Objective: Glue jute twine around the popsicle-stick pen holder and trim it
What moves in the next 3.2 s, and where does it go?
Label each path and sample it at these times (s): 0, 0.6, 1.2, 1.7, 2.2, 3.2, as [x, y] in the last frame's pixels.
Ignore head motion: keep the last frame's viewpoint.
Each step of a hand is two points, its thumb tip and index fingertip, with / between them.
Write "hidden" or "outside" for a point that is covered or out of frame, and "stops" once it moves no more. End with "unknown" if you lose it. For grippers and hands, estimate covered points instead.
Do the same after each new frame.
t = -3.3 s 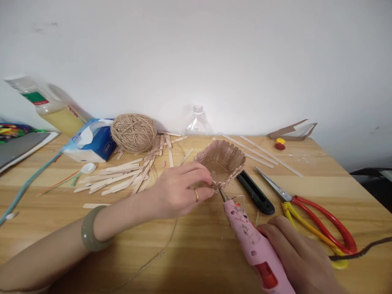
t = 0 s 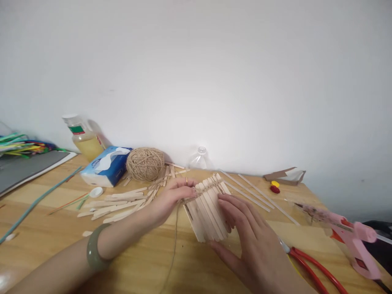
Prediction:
popsicle-stick pen holder: [207, 209] [206, 204] [208, 209] [208, 201] [206, 198] [207, 215]
jute twine strand: [176, 237] [173, 235] [173, 242] [173, 241] [171, 245] [178, 240]
left hand: [199, 194]/[199, 193] [202, 195]/[202, 194] [213, 209]/[211, 210] [211, 205]/[201, 212] [208, 207]/[198, 211] [206, 199]/[205, 200]
right hand: [214, 235]/[217, 204] [213, 229]/[213, 200] [218, 207]/[213, 204] [219, 208]/[214, 211] [219, 209]/[215, 212] [287, 204]/[279, 201]

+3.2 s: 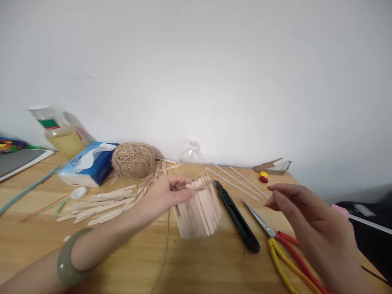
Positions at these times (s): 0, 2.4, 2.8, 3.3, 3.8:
popsicle-stick pen holder: [198, 209] [217, 211] [216, 216] [210, 227] [203, 246]
red and yellow scissors: [279, 245] [263, 240] [256, 233] [265, 225] [273, 217]
jute twine strand: [168, 237] hidden outside [159, 265] [162, 274]
left hand: [197, 192]/[196, 193] [217, 244]/[216, 263] [214, 231]/[197, 243] [195, 219]/[196, 222] [197, 215]/[183, 224]
right hand: [274, 193]/[267, 190] [274, 246]/[278, 245] [259, 237]/[265, 236] unknown

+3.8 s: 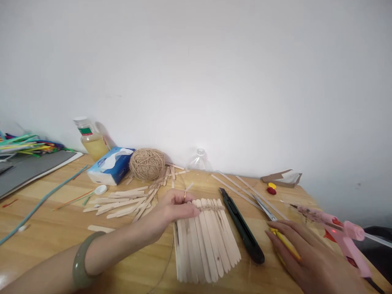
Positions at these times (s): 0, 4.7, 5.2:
popsicle-stick pen holder: [205, 240] [250, 234] [252, 242]
red and yellow scissors: [277, 226] [286, 236] [286, 236]
jute twine strand: [170, 257] [173, 243] [173, 243]
left hand: [201, 213]/[189, 220] [248, 254]/[244, 260] [248, 242]/[239, 246]

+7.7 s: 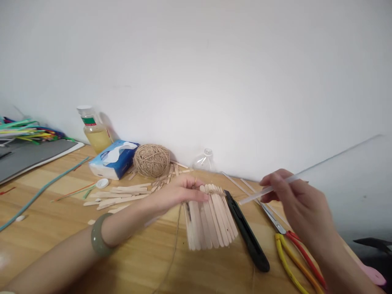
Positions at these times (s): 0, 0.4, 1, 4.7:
popsicle-stick pen holder: [209, 217] [207, 240] [151, 154] [212, 205]
translucent glue stick: [309, 169] [242, 202] [240, 187] [240, 187]
left hand: [211, 200]/[210, 201] [211, 223]/[203, 224] [146, 136]/[144, 142] [209, 213]/[204, 221]
right hand: [268, 172]/[259, 186] [240, 187]/[241, 182] [179, 190]/[182, 182] unknown

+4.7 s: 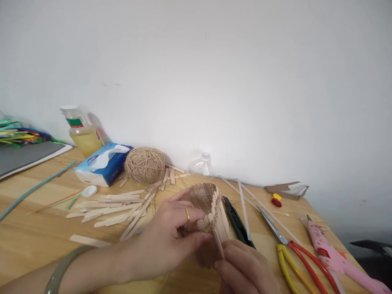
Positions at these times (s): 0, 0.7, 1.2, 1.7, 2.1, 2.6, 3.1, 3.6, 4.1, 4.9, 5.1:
popsicle-stick pen holder: [209, 220] [209, 219] [208, 219] [208, 221] [208, 232] [208, 235] [209, 245] [209, 247] [209, 244] [209, 252] [211, 253]
single wooden popsicle stick: hidden hidden hidden [228, 236] [257, 256] [257, 252] [264, 249] [257, 259] [265, 250] [259, 266] [268, 255]
left hand: [206, 231]/[200, 241] [202, 230]/[194, 243] [202, 231]/[198, 242] [205, 229]/[198, 240] [209, 232]/[204, 240] [209, 232]/[201, 241] [208, 236]/[204, 238] stops

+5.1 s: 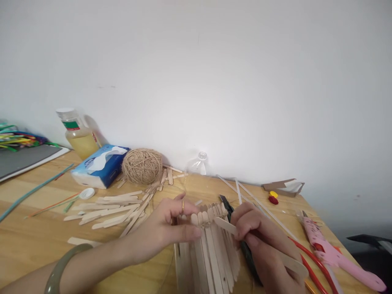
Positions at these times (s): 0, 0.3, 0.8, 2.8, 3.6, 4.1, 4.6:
popsicle-stick pen holder: [207, 247] [206, 246] [207, 250] [221, 241] [217, 207] [214, 202] [204, 198]
single wooden popsicle stick: [260, 247] [260, 239] [233, 214] hidden [246, 190] [239, 184] [244, 199]
left hand: [205, 234]/[202, 233] [205, 235]/[201, 234] [201, 238]/[201, 230] [201, 244]/[207, 185] [197, 223]/[195, 178] [206, 237]/[201, 177] [197, 215]/[198, 174]
right hand: [245, 229]/[238, 248] [244, 222]/[240, 241] [226, 218]/[218, 203] unknown

